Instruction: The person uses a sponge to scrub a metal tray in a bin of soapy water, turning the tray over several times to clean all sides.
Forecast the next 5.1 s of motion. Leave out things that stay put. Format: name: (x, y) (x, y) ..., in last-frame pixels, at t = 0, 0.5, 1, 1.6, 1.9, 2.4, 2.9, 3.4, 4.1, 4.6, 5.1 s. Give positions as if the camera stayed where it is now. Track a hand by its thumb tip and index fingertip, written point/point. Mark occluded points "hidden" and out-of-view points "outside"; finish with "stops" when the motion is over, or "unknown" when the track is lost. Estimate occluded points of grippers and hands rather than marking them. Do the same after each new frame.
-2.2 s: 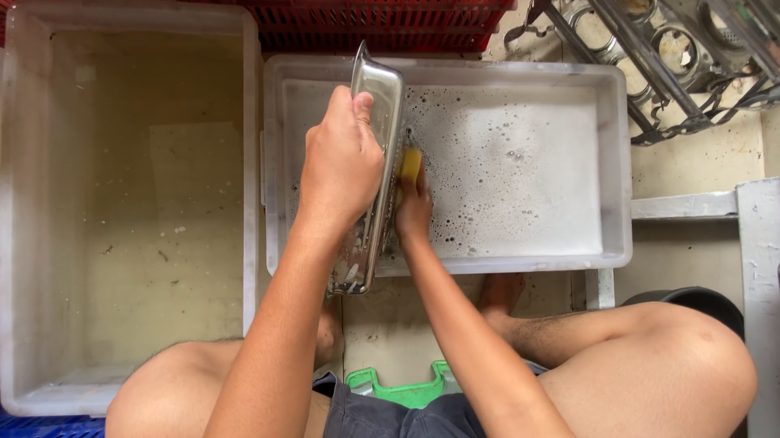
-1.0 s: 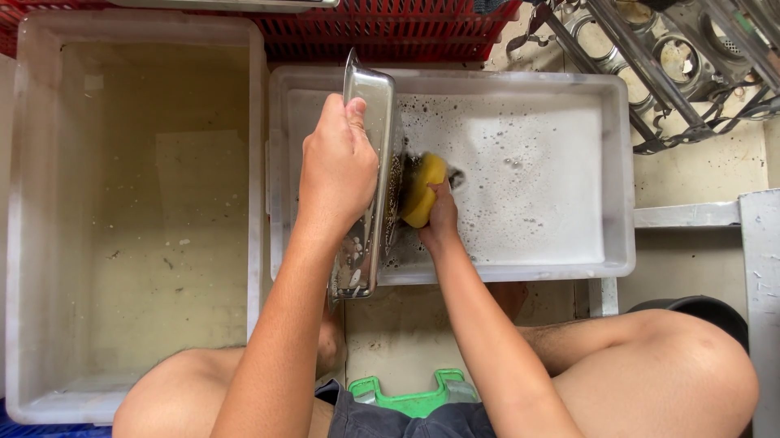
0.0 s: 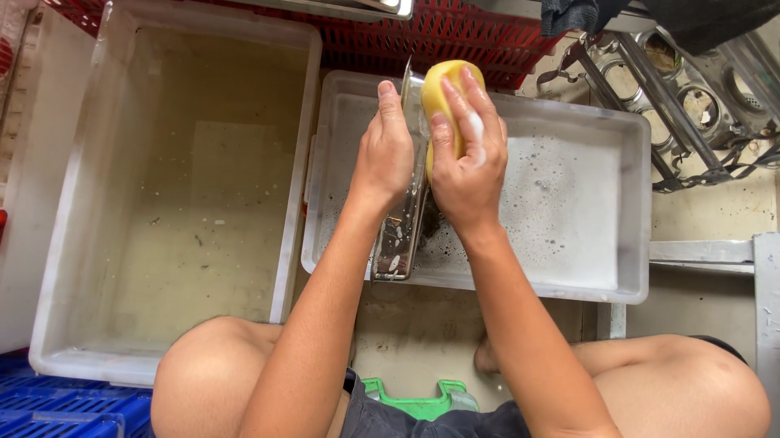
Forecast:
rectangular metal tray: (405, 176) (400, 179) (411, 189) (405, 201) (413, 216) (439, 202) (463, 194) (471, 185) (479, 183) (499, 204) (477, 220)
yellow sponge: (451, 107) (436, 172) (464, 134) (494, 197) (496, 216) (486, 240) (492, 242) (486, 236) (503, 231) (550, 189) (503, 232)
left hand: (384, 84)/(397, 89) (383, 91)/(394, 91) (423, 117)/(416, 149) (456, 140)/(429, 159) (491, 158)/(464, 175) (534, 168)/(498, 174) (570, 155)/(522, 171) (565, 146)/(527, 164) (564, 152)/(531, 167) (607, 211)/(569, 215) (545, 249)/(511, 252)
right hand: (440, 118)/(444, 82) (418, 200)/(403, 175) (471, 105)/(462, 97) (499, 171)/(498, 161) (510, 186)/(510, 178) (501, 203)/(496, 198) (502, 206)/(496, 196) (489, 213)/(505, 194) (503, 224)/(516, 210) (558, 207)/(565, 176) (508, 241)/(499, 212)

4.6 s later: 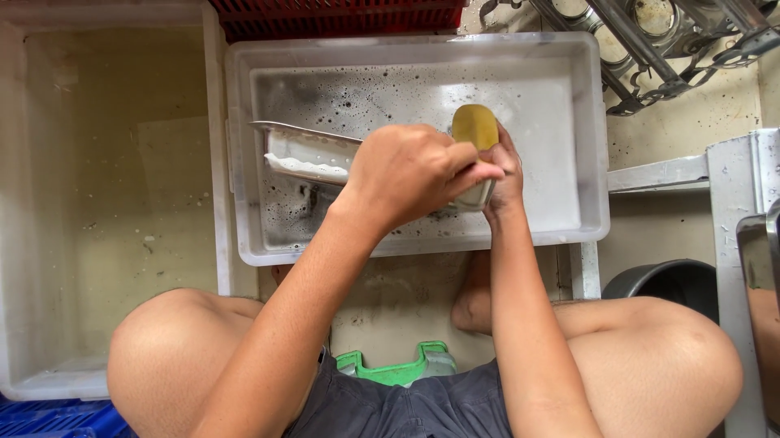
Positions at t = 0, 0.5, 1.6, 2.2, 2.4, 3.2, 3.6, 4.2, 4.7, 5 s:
rectangular metal tray: (375, 168) (351, 190) (293, 174) (295, 174) (296, 172) (294, 167) (291, 166) (293, 168) (301, 167) (307, 167)
yellow sponge: (475, 136) (431, 191) (328, 188) (338, 171) (335, 189) (294, 136) (328, 209) (287, 107) (350, 165) (377, 180)
left hand: (489, 156)/(456, 166) (427, 210)/(400, 218) (266, 145)/(235, 129) (268, 143)/(238, 132) (269, 140)/(239, 129) (269, 134)/(241, 124) (265, 133)/(239, 125) (276, 127)/(250, 96) (281, 125)/(259, 91) (276, 120)/(253, 96)
right hand: (485, 155)/(490, 119) (436, 200)/(426, 171) (323, 183)/(335, 154) (328, 171)/(341, 139) (326, 188)/(337, 160) (297, 175)/(304, 143) (318, 216)/(327, 188) (287, 143)/(283, 108) (352, 168)/(349, 142) (368, 177)/(383, 157)

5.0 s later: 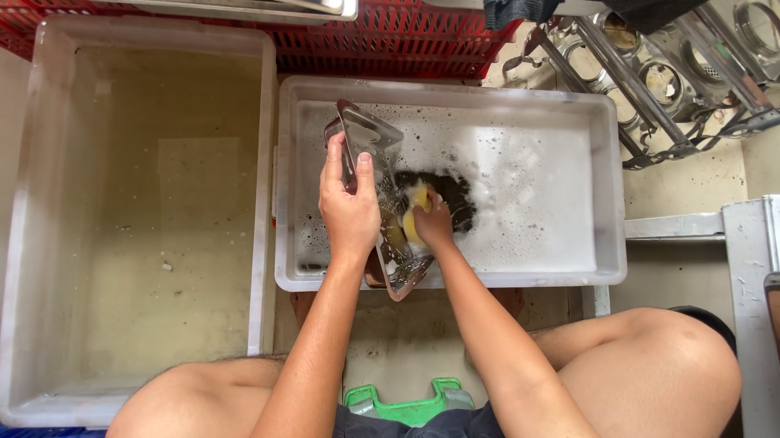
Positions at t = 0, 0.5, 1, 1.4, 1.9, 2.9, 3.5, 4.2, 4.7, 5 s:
yellow sponge: (416, 213) (400, 199) (384, 200) (391, 140) (364, 115) (353, 145) (359, 120) (372, 149) (392, 154) (399, 159)
left hand: (363, 155)/(338, 130) (362, 153)/(341, 133) (344, 155)/(345, 130) (345, 157)/(317, 133) (344, 157)/(338, 130) (362, 170)/(348, 137) (360, 153)/(334, 137) (357, 154)/(357, 144) (348, 153)/(335, 152) (370, 155)/(332, 151)
right hand: (409, 210)/(421, 192) (397, 210)/(403, 184) (378, 192)/(389, 175) (411, 132)/(405, 107) (397, 82)/(380, 84) (374, 84)/(368, 123) (369, 59)/(372, 86) (373, 102)/(372, 108) (387, 107)/(391, 110) (395, 117)/(401, 120)

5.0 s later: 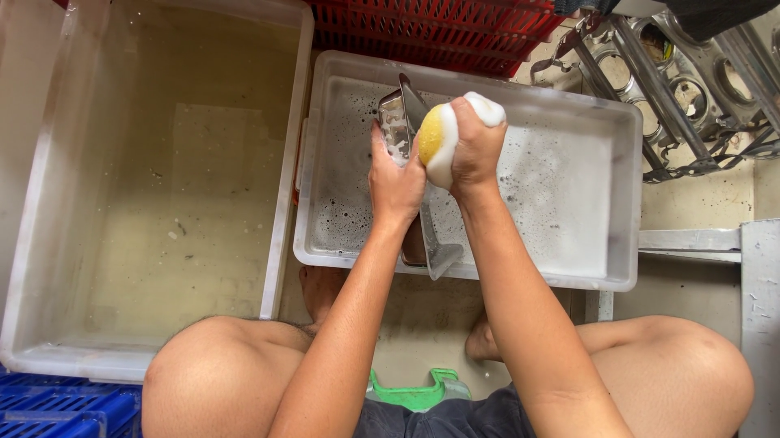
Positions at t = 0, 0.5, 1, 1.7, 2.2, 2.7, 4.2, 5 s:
rectangular metal tray: (418, 178) (416, 176) (421, 176) (429, 178) (435, 174) (435, 174) (431, 173) (468, 157)
yellow sponge: (441, 141) (456, 144) (434, 181) (435, 177) (437, 221) hidden (427, 172) (474, 162)
left hand: (417, 132)/(374, 126) (425, 141)/(374, 127) (428, 141)/(384, 122) (419, 144)/(387, 124) (430, 142)/(389, 121) (434, 140)/(390, 121) (432, 152)/(414, 81) (409, 174)/(429, 119)
right hand: (445, 97)/(449, 102) (481, 101)/(464, 123) (404, 166)/(426, 175) (431, 184)/(434, 208) (438, 205)/(434, 222) (440, 203)/(433, 219) (416, 186)/(421, 174) (472, 154)/(500, 146)

